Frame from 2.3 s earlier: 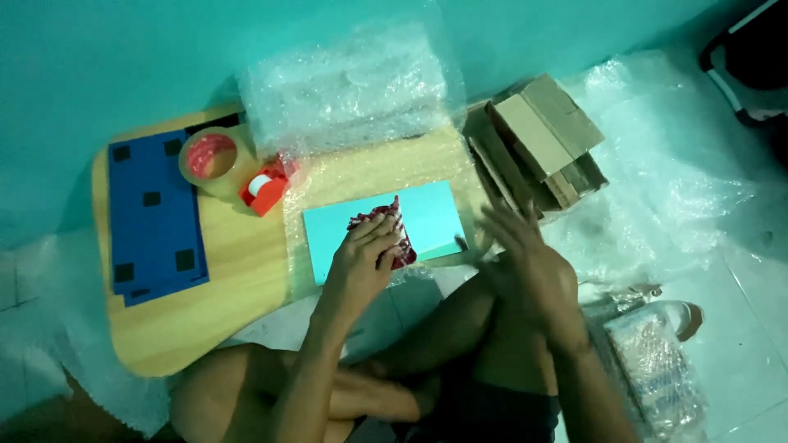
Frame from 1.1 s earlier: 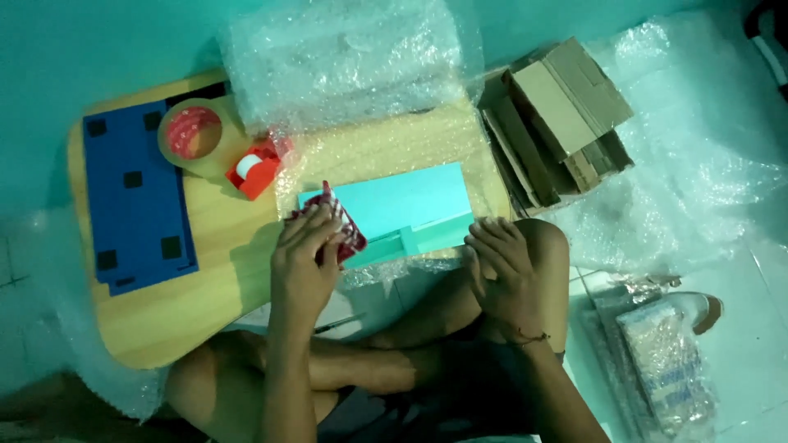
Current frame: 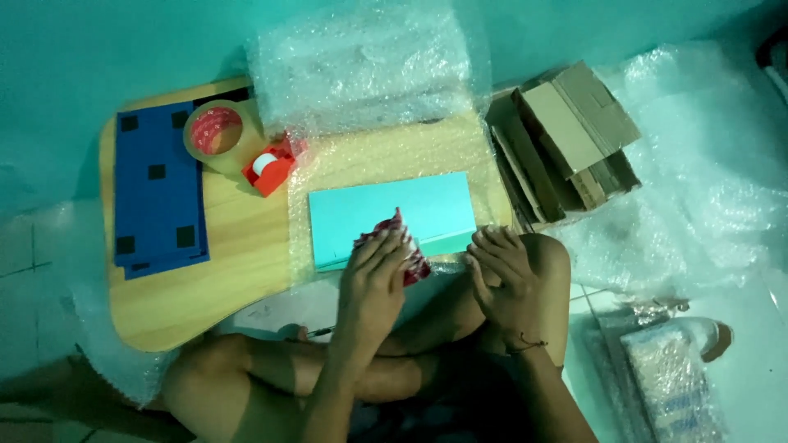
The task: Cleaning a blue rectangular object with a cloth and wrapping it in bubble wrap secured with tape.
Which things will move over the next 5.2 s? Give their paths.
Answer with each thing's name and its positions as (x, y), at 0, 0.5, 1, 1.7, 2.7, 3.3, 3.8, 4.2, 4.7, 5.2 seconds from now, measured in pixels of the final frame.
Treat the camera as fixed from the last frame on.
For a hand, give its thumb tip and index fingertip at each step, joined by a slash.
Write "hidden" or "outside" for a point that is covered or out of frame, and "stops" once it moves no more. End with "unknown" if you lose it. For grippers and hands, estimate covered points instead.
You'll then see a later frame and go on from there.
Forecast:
red and white checked cloth: (396, 250) (427, 208) (392, 223) (399, 238) (425, 265) (314, 296) (210, 273) stops
left hand: (408, 257)/(408, 243) (435, 216)/(435, 204) (396, 236)/(394, 222) (403, 253)/(406, 237) (418, 285)/(432, 265) (300, 307)/(296, 277) (337, 302)/(317, 264) (366, 278)/(348, 217) (351, 271)/(337, 191) (333, 266)/(309, 194)
right hand: (467, 253)/(469, 241) (465, 252)/(471, 239) (468, 250)/(474, 241) (465, 255)/(472, 247) (470, 264)/(474, 252) (470, 263)/(475, 254) (458, 279)/(469, 253) (454, 276)/(462, 241) (457, 259)/(454, 164) (474, 262)/(456, 170)

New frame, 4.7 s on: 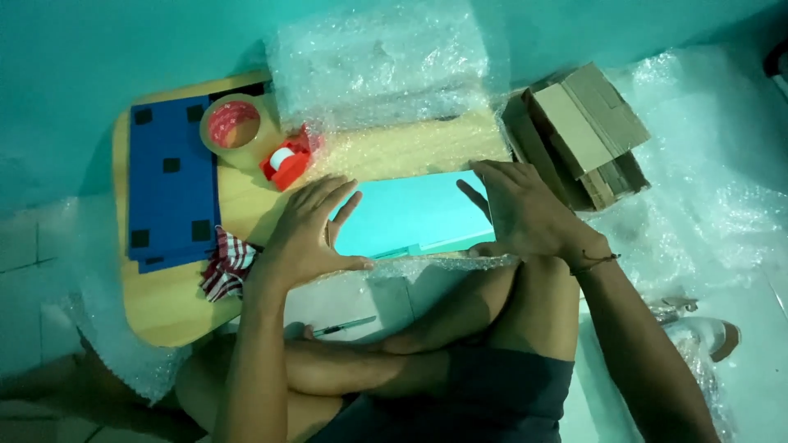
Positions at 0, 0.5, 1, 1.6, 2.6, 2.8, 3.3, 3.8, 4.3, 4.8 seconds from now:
red and white checked cloth: (229, 265) (229, 265) (259, 271) (377, 231) (472, 193) (483, 218) (383, 242) (351, 215) (429, 203) (480, 206)
left hand: (367, 267)/(354, 186) (350, 261)/(327, 189) (259, 292)/(255, 260) (373, 250)/(391, 236) (469, 215)/(482, 199) (477, 241)/(492, 228) (363, 270)/(390, 247) (342, 230)/(362, 215) (428, 219)/(446, 207) (470, 221)/(493, 212)
right hand: (474, 257)/(472, 162) (490, 261)/(473, 168) (488, 258)/(494, 172) (482, 256)/(502, 175) (485, 263)/(509, 174) (486, 262)/(511, 170) (492, 262)/(516, 174) (487, 260)/(519, 167) stops

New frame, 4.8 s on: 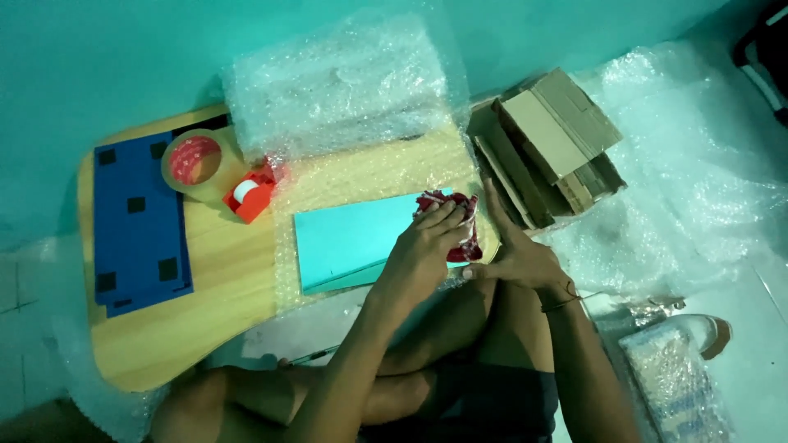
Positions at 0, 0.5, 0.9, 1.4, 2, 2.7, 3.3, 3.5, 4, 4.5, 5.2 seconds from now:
red and white checked cloth: (451, 224) (389, 249) (325, 257) (352, 223) (437, 203) (379, 294) (213, 299) (185, 296) stops
rectangular mirror with blue backing: (382, 240) (382, 240) (382, 240) (382, 240) (382, 240) (382, 240) (382, 240) (382, 240) (380, 237) (383, 231) (385, 222)
left hand: (445, 238)/(468, 227) (388, 259)/(409, 251) (322, 272)/(339, 254) (353, 250)/(370, 221) (443, 216)/(454, 198) (377, 321)/(397, 293) (195, 308)/(194, 268) (315, 292)/(312, 241) (325, 297)/(328, 211) (320, 301)/(324, 199) (306, 277)/(308, 194)
right hand: (463, 276)/(488, 176) (459, 272)/(490, 174) (466, 271)/(493, 177) (464, 268)/(488, 178) (458, 265)/(487, 175) (469, 273)/(491, 181) (464, 281)/(472, 194) (457, 274)/(430, 189) (456, 267)/(418, 185) (471, 269)/(437, 158) (471, 248)/(459, 171)

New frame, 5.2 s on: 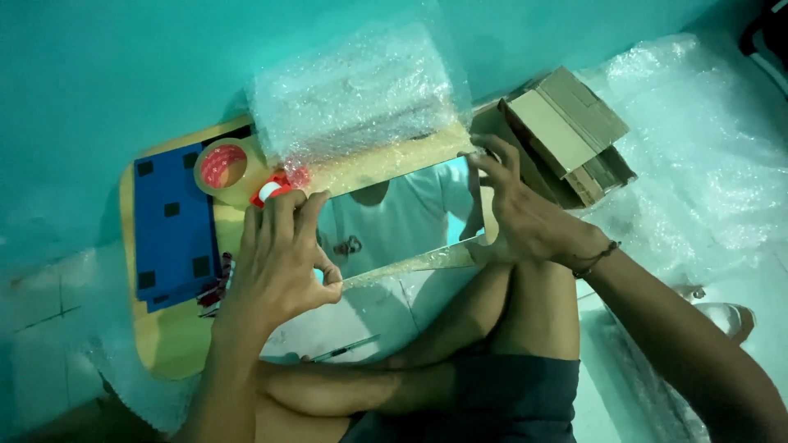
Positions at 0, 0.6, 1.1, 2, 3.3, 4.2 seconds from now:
rectangular mirror with blue backing: (396, 218) (366, 181) (394, 211) (394, 235) (387, 230) (396, 229)
left hand: (324, 272)/(325, 193) (300, 250)/(269, 171) (320, 213)/(335, 204) (354, 299)/(342, 191) (357, 285)/(354, 204) (365, 314)/(363, 270)
right hand: (479, 240)/(463, 165) (470, 239)/(452, 205) (511, 185)/(437, 165) (482, 279)/(427, 173) (456, 265)/(420, 183) (463, 290)/(444, 256)

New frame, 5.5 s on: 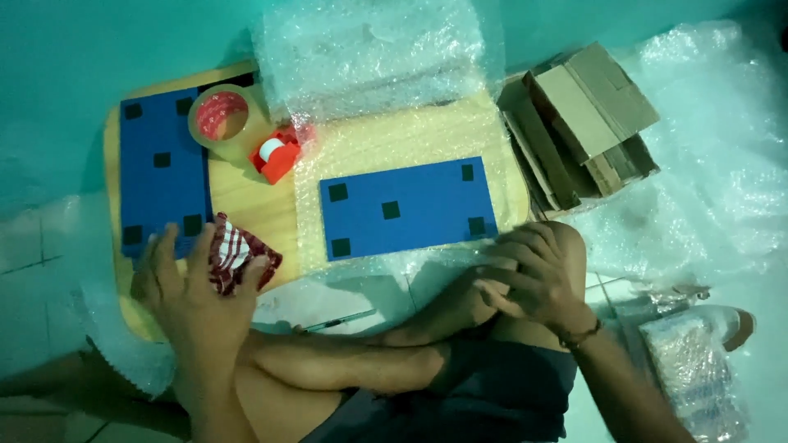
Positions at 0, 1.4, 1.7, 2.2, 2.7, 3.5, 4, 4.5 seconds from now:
red and white checked cloth: (236, 255) (445, 182) (410, 189) (365, 221) (427, 215) (473, 197) (290, 285) (232, 271)
left hand: (268, 266)/(213, 231) (421, 203)/(442, 197) (390, 210)/(408, 202) (350, 249)/(365, 232) (427, 247)/(438, 220) (468, 218)/(480, 197) (263, 309)/(270, 269) (328, 305)/(298, 274)
right hand: (477, 283)/(480, 262) (480, 273)/(485, 284) (478, 274)/(485, 287) (477, 275)/(483, 285) (477, 275)/(480, 281) (478, 272)/(478, 279) (478, 283)/(482, 278) (483, 267)/(499, 254)

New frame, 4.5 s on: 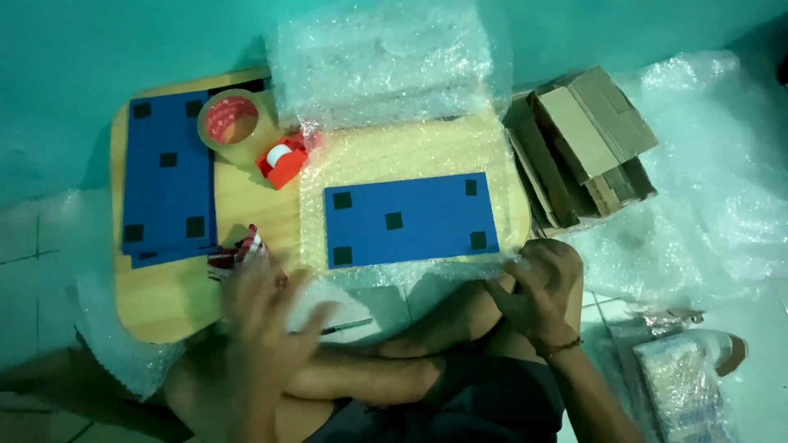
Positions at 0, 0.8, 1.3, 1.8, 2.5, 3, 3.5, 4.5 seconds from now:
red tape dispenser: (283, 159) (283, 159) (283, 159) (283, 159) (283, 159) (283, 159) (283, 159) (393, 211)
left hand: (335, 305)/(307, 273) (377, 241)/(374, 230) (371, 242)/(372, 235) (420, 302)/(416, 291) (389, 245)/(381, 248) (385, 246)/(379, 252) (285, 185)/(269, 160) (396, 237)/(371, 207)
right hand: (488, 274)/(505, 261) (458, 232)/(460, 218) (396, 315)/(380, 268) (420, 288)/(414, 240) (479, 240)/(472, 209) (399, 276)/(404, 260) (394, 253)/(403, 250) (405, 257)/(410, 257)

